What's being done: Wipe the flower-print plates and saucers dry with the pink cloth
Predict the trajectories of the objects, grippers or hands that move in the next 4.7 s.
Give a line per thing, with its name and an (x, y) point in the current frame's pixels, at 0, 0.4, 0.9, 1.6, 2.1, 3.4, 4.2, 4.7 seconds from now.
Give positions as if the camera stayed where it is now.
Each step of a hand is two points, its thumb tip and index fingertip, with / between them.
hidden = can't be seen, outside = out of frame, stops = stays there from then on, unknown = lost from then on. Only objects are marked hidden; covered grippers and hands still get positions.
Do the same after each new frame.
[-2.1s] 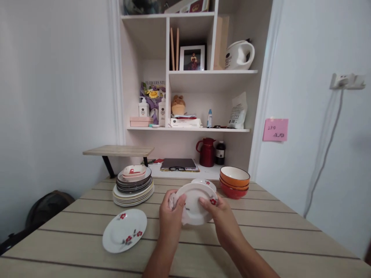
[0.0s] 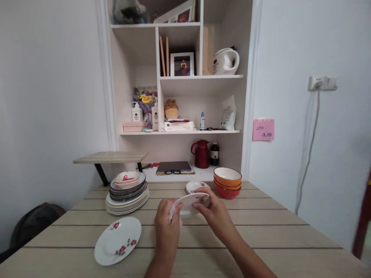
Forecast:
white flower-print saucer: (190, 205) (190, 210) (190, 218) (189, 205) (190, 210) (189, 204) (186, 210) (189, 200)
pale pink cloth: (176, 212) (181, 217) (176, 209) (177, 219) (176, 213) (178, 218) (169, 208) (182, 221)
left hand: (179, 204)/(179, 207) (182, 211)/(186, 215) (183, 206)/(180, 205) (180, 201)/(177, 201) (181, 205)/(183, 206) (181, 201)/(179, 202) (179, 201)/(173, 203) (182, 202)/(180, 199)
right hand: (197, 204)/(195, 193) (195, 210)/(189, 211) (192, 206)/(192, 206) (199, 197)/(198, 192) (196, 207)/(194, 203) (195, 199)/(194, 191) (192, 205)/(190, 198) (197, 197)/(194, 189)

